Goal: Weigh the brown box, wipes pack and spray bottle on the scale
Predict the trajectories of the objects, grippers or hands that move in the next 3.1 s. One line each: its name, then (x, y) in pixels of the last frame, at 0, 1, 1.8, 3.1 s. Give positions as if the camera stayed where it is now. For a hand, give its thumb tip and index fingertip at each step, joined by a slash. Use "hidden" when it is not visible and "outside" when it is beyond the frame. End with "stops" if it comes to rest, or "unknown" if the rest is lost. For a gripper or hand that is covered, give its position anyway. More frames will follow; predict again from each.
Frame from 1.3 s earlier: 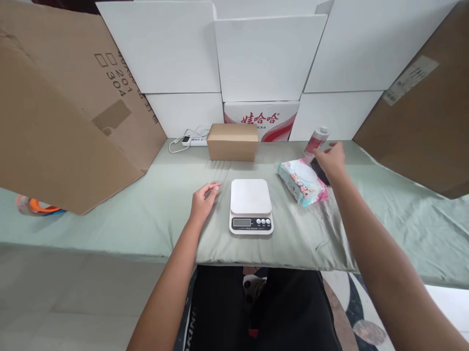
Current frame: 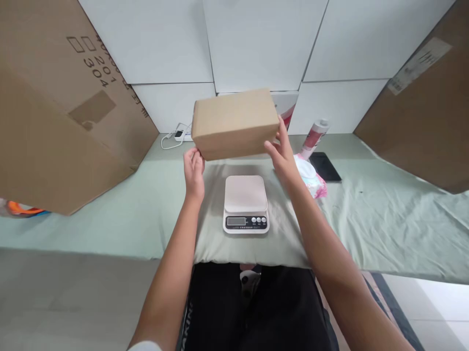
small brown cardboard box: (235, 124) (250, 180) (251, 174) (250, 175)
left hand: (199, 157)/(199, 149) (208, 210)/(206, 192) (205, 203)/(208, 192) (204, 201)/(208, 190)
right hand: (265, 146)/(277, 117) (285, 205)/(292, 180) (288, 203)/(287, 184) (288, 200)/(289, 182)

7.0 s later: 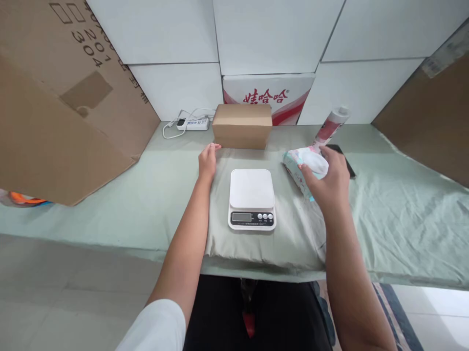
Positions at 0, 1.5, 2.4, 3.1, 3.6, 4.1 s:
pink and blue wipes pack: (306, 169) (290, 171) (250, 183) stops
right hand: (300, 164)/(315, 144) (298, 179)/(304, 163) (256, 200)/(255, 175) (262, 202)/(256, 174) (263, 198)/(253, 174) (283, 183)/(268, 165)

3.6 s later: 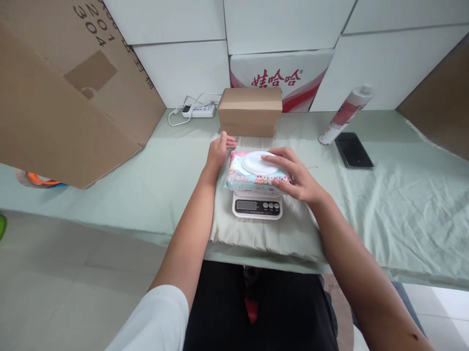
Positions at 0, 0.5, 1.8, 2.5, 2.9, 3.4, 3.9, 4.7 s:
left hand: (223, 129)/(236, 143) (223, 128)/(235, 143) (222, 163)/(218, 152) (221, 165)/(214, 154) stops
right hand: (270, 184)/(260, 159) (293, 167)/(276, 149) (299, 154)/(302, 162) (298, 155)/(301, 162) (299, 154)/(302, 162) (301, 156)/(304, 164) (304, 155)/(303, 162) (259, 188)/(253, 150)

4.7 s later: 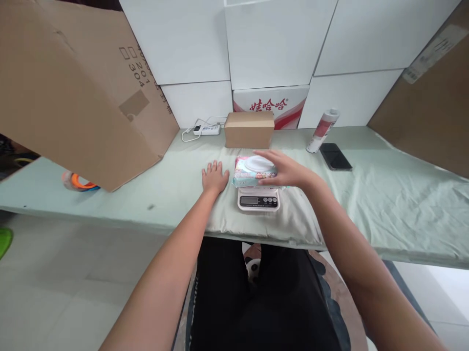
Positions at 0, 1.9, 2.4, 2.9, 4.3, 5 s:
pink and blue wipes pack: (254, 171) (326, 171) stops
white bottle with red label: (322, 131) (322, 131) (322, 131) (319, 118) (260, 155) (326, 107)
left hand: (226, 171)/(220, 163) (226, 171)/(220, 163) (227, 171)/(220, 163) (227, 171)/(221, 163) (218, 154)/(222, 158) (224, 153)/(224, 160)
right hand: (260, 182)/(253, 154) (349, 165)/(346, 170) (320, 129)/(339, 123) (307, 125)/(314, 121) (255, 170)/(258, 156) (310, 118)/(319, 108)

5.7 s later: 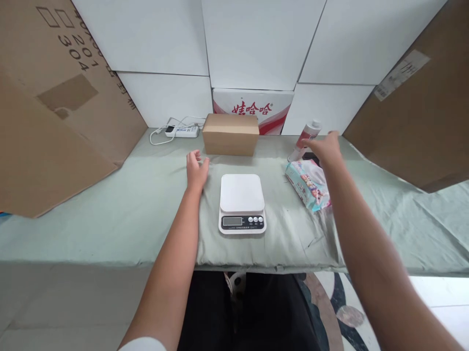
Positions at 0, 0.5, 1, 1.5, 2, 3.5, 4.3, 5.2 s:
small brown cardboard box: (230, 135) (233, 135) (237, 126) (247, 169) stops
left hand: (206, 160)/(202, 152) (205, 143)/(201, 138) unknown
right hand: (299, 144)/(315, 135) (257, 142)/(262, 137) (254, 139)/(264, 123) (276, 202)/(296, 170) (277, 201)/(288, 175) (290, 194)/(292, 180) (293, 189)/(287, 180) (289, 187)/(279, 177)

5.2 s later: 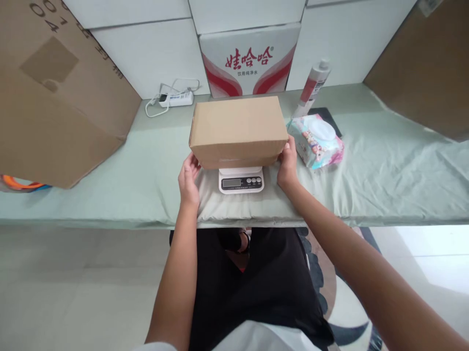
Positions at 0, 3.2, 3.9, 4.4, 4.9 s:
small brown cardboard box: (239, 132) (231, 96) stops
pink and blue wipes pack: (317, 141) (317, 141) (306, 140) (274, 135) (231, 150)
left hand: (185, 164)/(194, 151) (204, 109)/(204, 105) (204, 111)/(204, 105) (210, 117)/(205, 110) (202, 177)/(196, 164)

